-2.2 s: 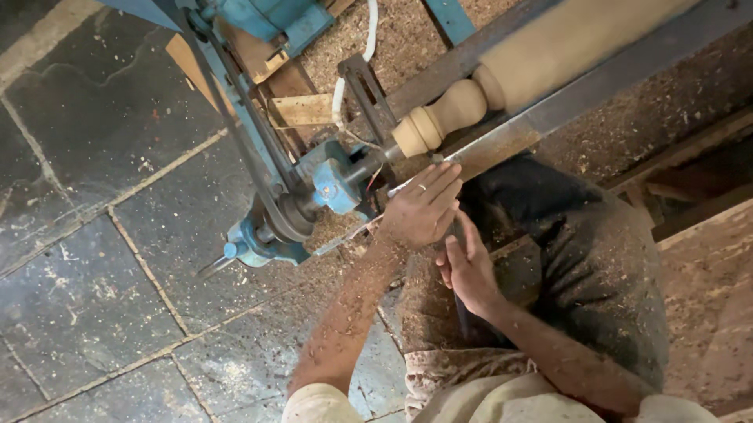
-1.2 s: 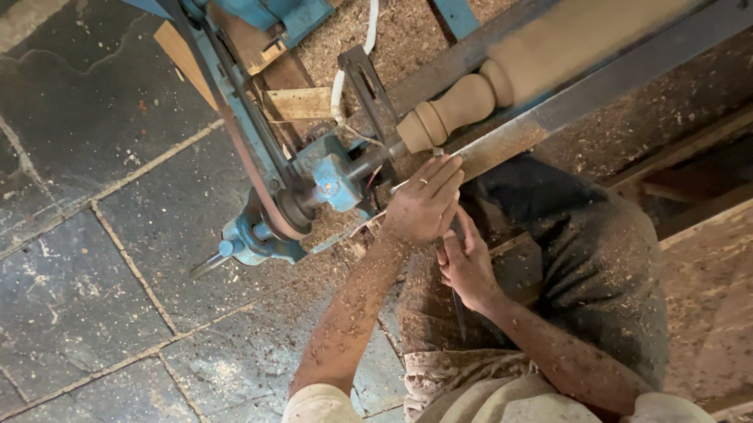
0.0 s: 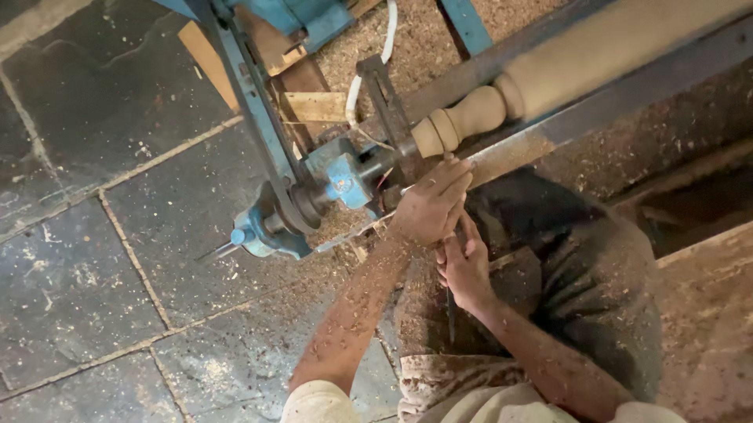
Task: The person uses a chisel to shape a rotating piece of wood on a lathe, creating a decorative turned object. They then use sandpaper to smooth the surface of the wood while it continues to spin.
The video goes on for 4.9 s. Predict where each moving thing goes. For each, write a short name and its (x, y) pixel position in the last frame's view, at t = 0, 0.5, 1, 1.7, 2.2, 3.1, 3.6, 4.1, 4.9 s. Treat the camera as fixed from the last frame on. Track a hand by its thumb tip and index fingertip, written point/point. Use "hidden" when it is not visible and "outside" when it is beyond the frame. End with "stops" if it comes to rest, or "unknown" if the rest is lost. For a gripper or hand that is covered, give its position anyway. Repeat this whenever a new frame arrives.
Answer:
flat-tipped steel chisel: (449, 247) (480, 231) (508, 206) (524, 186) (520, 192) (510, 192) (506, 192) (508, 200) (464, 241)
left hand: (463, 196)/(467, 175) (474, 203)/(472, 171) (479, 210)/(481, 167) (478, 214)/(487, 164) (487, 208)/(492, 163) (485, 202)/(483, 159) (482, 201)/(480, 160) (480, 203)/(479, 161) (453, 208)/(463, 179)
right hand: (447, 234)/(451, 206) (480, 226)/(473, 200) (511, 211)/(501, 187) (528, 195)/(514, 180) (523, 203)/(512, 189) (512, 203)/(504, 186) (511, 203)/(503, 188) (506, 203)/(501, 184) (458, 241)/(463, 212)

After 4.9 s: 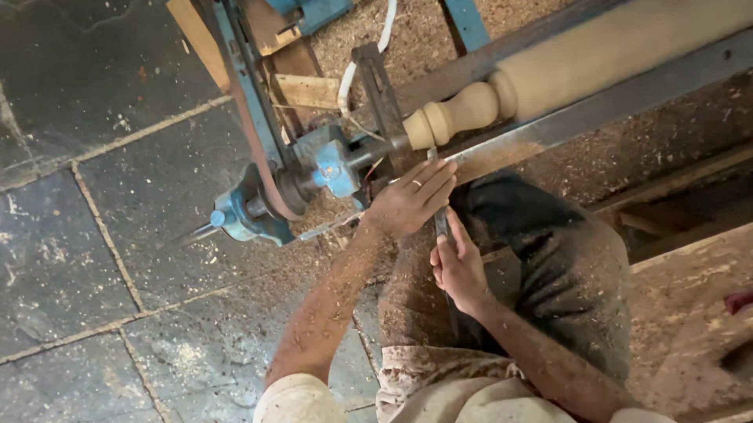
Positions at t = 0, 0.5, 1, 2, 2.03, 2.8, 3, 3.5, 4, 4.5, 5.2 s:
flat-tipped steel chisel: (445, 241) (439, 236) (438, 233) (625, 349) (614, 350) (612, 343) stops
long round-nosed steel chisel: hidden hidden hidden hidden hidden (623, 321) (621, 344) (463, 248) (472, 233) (471, 227) (469, 228)
left hand: (437, 207)/(448, 179) (433, 206)/(446, 176) (433, 205)/(445, 178) (520, 269)/(509, 245) (520, 277)/(513, 250) (420, 285)/(409, 263) (417, 282)/(407, 259) (428, 227)/(462, 205) (433, 211)/(453, 180) (435, 208)/(449, 176) (434, 205)/(448, 174)
right hand: (439, 241)/(446, 212) (434, 242)/(443, 211) (432, 240)/(441, 209) (597, 358)/(608, 343) (597, 352)/(604, 342) (606, 353)/(612, 344) (619, 359)/(638, 347) (479, 278)/(466, 272) (497, 278)/(494, 245) (497, 272)/(494, 239) (488, 271)/(487, 239)

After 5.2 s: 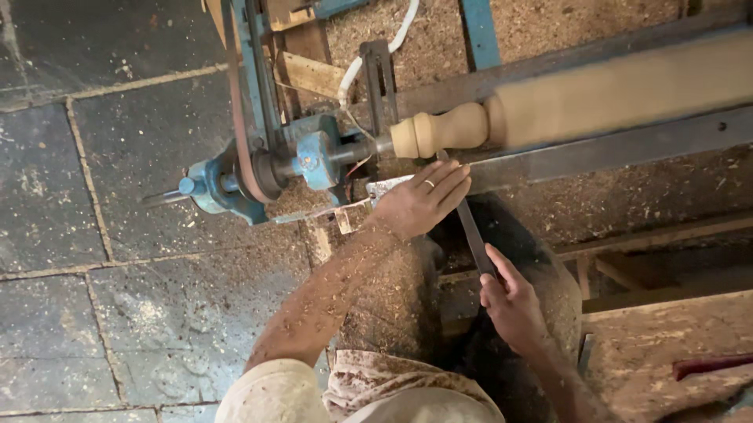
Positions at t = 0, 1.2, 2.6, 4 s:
long round-nosed steel chisel: (473, 233) (454, 240) (476, 241) (487, 235)
left hand: (445, 206)/(464, 178) (447, 206)/(465, 179) (461, 205)/(482, 184) (466, 202)/(480, 180)
right hand: (483, 277)/(486, 247) (450, 282)/(460, 255) (474, 284)/(482, 255) (498, 282)/(501, 249)

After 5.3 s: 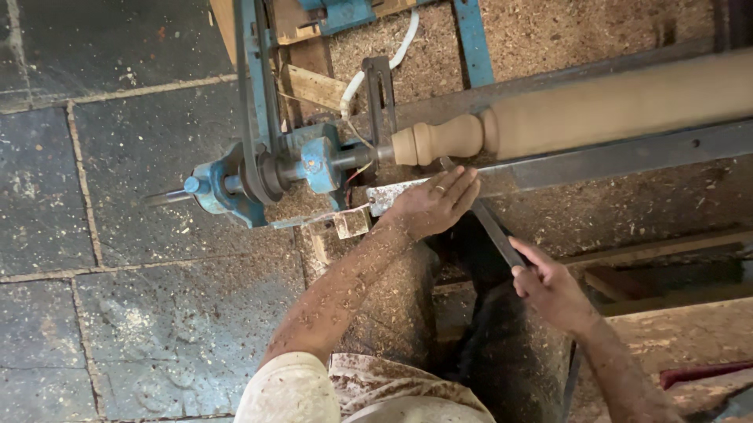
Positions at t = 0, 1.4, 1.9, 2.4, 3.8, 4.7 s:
long round-nosed steel chisel: (497, 235) (508, 218) (454, 245) stops
left hand: (462, 203)/(474, 180) (468, 206)/(474, 178) (436, 210)/(451, 194) (429, 208)/(446, 187) stops
right hand: (514, 274)/(512, 238) (534, 246)/(526, 217) (457, 289)/(464, 260) (446, 286)/(454, 258) (452, 283)/(459, 255) (454, 284)/(460, 256)

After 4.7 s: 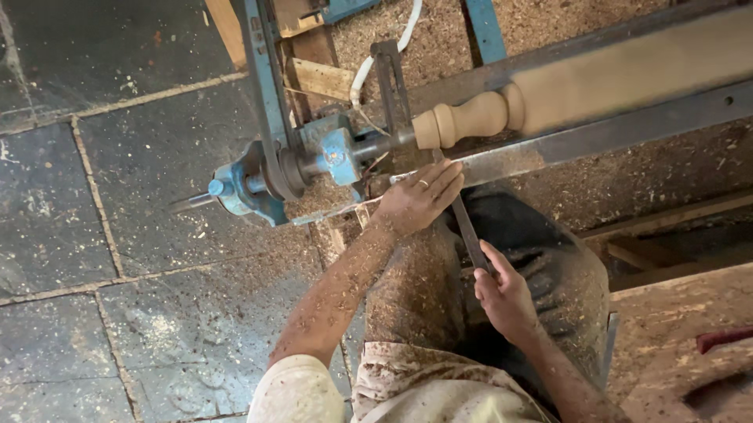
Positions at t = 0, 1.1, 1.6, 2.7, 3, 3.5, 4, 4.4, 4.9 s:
long round-nosed steel chisel: (468, 233) (470, 232) (473, 232) (476, 227) (476, 224) (477, 222) (479, 241) (558, 232) (635, 321)
left hand: (443, 196)/(460, 175) (442, 197)/(457, 174) (441, 197)/(457, 175) (443, 196)/(452, 171) (446, 197)/(451, 171) (447, 200)/(449, 170) (434, 235)/(427, 202) (415, 214)/(386, 178) (554, 295)/(550, 258)
right hand: (476, 274)/(480, 245) (480, 270)/(482, 241) (484, 268)/(483, 239) (494, 260)/(489, 228) (496, 256)/(491, 224) (497, 251)/(490, 221) (491, 275)/(491, 242) (566, 290)/(578, 262) (617, 352)/(631, 341)

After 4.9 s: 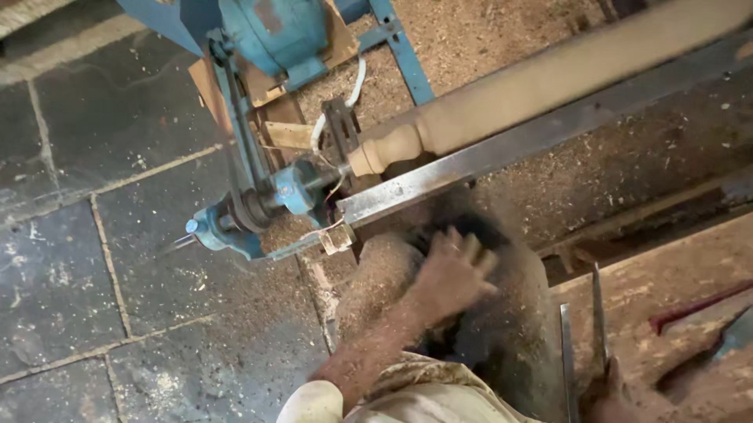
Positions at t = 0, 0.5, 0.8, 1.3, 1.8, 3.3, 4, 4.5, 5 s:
long round-nosed steel chisel: (600, 329) (518, 270) (482, 249) (588, 346) (600, 350) stops
red sandpaper strip: (701, 313) (701, 313) (701, 313) (701, 313) (701, 313) (574, 282) (412, 176) (414, 140) (434, 179)
left hand: (494, 300)/(492, 267) (407, 232)/(418, 211) (399, 187)/(388, 147) (414, 173)/(404, 143) (331, 232)/(316, 198) (353, 297)/(346, 270) (399, 169)/(403, 171) (412, 126)/(403, 114) (409, 125)/(399, 116)
right hand: (599, 368)/(613, 355) (535, 315)/(532, 300) (501, 305)/(502, 284) (550, 363)/(560, 349) (614, 353)/(613, 352) (577, 274)/(577, 259) (423, 221)/(423, 191) (418, 187)/(425, 160) (417, 186)/(426, 158)

